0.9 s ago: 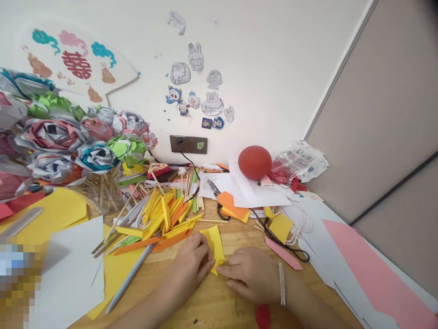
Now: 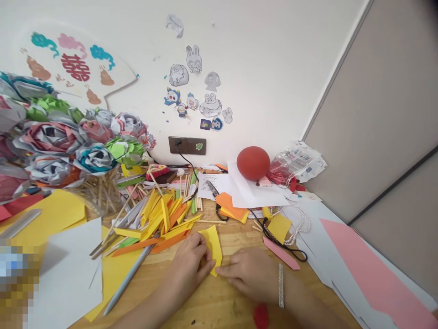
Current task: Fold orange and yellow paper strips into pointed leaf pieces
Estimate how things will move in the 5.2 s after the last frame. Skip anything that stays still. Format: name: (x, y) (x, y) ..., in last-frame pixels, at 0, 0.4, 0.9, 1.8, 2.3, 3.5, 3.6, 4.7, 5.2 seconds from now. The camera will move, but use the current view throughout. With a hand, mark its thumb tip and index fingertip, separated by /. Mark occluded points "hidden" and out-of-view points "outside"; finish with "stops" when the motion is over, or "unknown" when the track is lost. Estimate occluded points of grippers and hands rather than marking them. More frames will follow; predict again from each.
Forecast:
left hand: (210, 260)/(209, 264) (209, 262)/(209, 264) (202, 253)/(219, 248) (204, 260)/(207, 261) (205, 260)/(205, 267) (207, 265)/(208, 270) (208, 264)/(208, 269) (211, 265)/(203, 266) (194, 251)/(208, 241)
right hand: (228, 276)/(216, 272) (223, 293)/(214, 281) (240, 264)/(243, 275) (222, 256)/(221, 260) (220, 262)/(218, 261) (218, 269)/(222, 265) (219, 266)/(221, 265) (226, 290)/(216, 285) (230, 266)/(230, 271)

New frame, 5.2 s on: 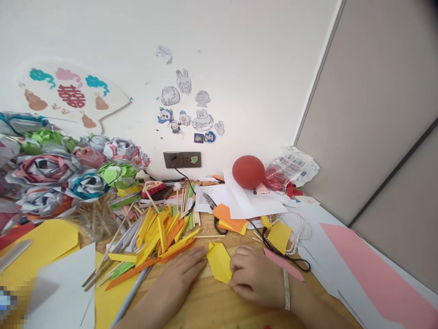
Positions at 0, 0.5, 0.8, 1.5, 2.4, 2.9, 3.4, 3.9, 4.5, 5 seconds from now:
yellow paper strip: (220, 262) (216, 266) (215, 266) (214, 263) (215, 264) (215, 264) (219, 282) (213, 270) (212, 265) (212, 263)
left hand: (193, 270)/(208, 258) (193, 272)/(204, 268) (192, 273)/(200, 283) (198, 267)/(197, 273) (198, 266)/(196, 273) (202, 278)/(209, 279) (221, 321)/(218, 305) (197, 278)/(206, 268) (199, 266)/(198, 275) (198, 267)/(196, 273)
right hand: (231, 285)/(232, 290) (229, 291)/(233, 279) (228, 272)/(231, 270) (226, 270)/(228, 271) (232, 275)/(221, 279) (234, 279)/(223, 285) (239, 264)/(225, 267) (224, 272)/(226, 269) (227, 263)/(227, 265) (212, 268)/(213, 264)

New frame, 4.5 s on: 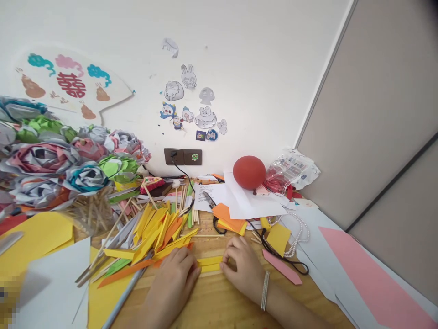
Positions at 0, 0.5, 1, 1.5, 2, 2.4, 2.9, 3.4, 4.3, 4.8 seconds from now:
yellow paper strip: (210, 264) (210, 263) (211, 263) (212, 263) (211, 265) (216, 274) (213, 281) (212, 277) hidden hidden
yellow paper strip: (278, 238) (278, 238) (278, 238) (278, 238) (278, 238) (278, 238) (278, 238) (278, 238) (271, 234) (210, 271)
left hand: (197, 265)/(195, 274) (195, 266)/(194, 272) (194, 267)/(197, 262) (203, 270)/(206, 274) (196, 262)/(193, 267) (202, 275)/(200, 289) (200, 281)/(202, 291) (195, 285)/(201, 293) (159, 263)/(172, 251) (195, 284)/(204, 263)
right hand: (225, 263)/(225, 265) (210, 268)/(211, 263) (236, 268)/(225, 267) (220, 261)/(222, 267) (219, 264)/(222, 259) (213, 276)/(215, 269) (220, 276)/(220, 284) (224, 274)/(217, 276) (267, 250)/(263, 225) (222, 283)/(212, 279)

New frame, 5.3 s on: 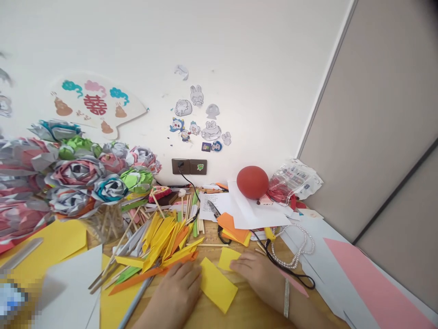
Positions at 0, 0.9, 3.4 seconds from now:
yellow paper strip: (218, 285) (206, 307) (213, 284)
yellow paper rectangle: (229, 260) (214, 275) (185, 252)
right hand: (236, 268)/(228, 267) (217, 316)/(218, 323) (225, 282)/(224, 281)

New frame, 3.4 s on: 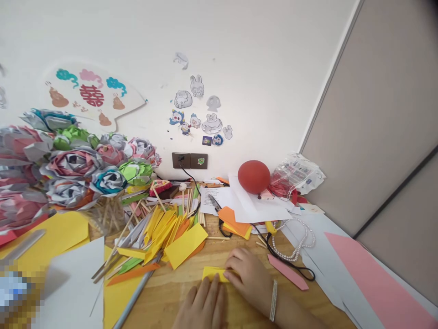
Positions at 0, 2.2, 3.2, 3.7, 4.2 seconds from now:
yellow paper strip: (215, 276) (222, 272) (215, 281) (219, 286) (220, 285)
right hand: (226, 274)/(225, 274) (237, 279)/(236, 266) (237, 277)/(221, 283) (228, 302)/(226, 303) (229, 311)/(229, 307)

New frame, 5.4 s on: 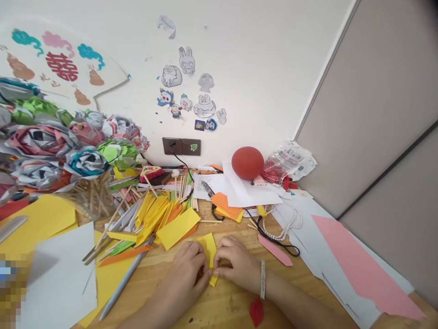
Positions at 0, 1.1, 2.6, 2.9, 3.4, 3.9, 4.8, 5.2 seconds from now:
left hand: (210, 268)/(206, 277) (208, 268)/(203, 275) (203, 260)/(206, 267) (205, 268)/(208, 275) (204, 276)/(205, 286) (204, 268)/(201, 273) (204, 265)/(201, 268) (204, 264)/(199, 263)
right hand: (211, 277)/(215, 271) (221, 255)/(219, 255) (219, 254)/(222, 260) (219, 263)/(216, 261) (215, 275)/(217, 276) (210, 276)/(216, 265) (206, 278)/(214, 260) (221, 255)/(218, 251)

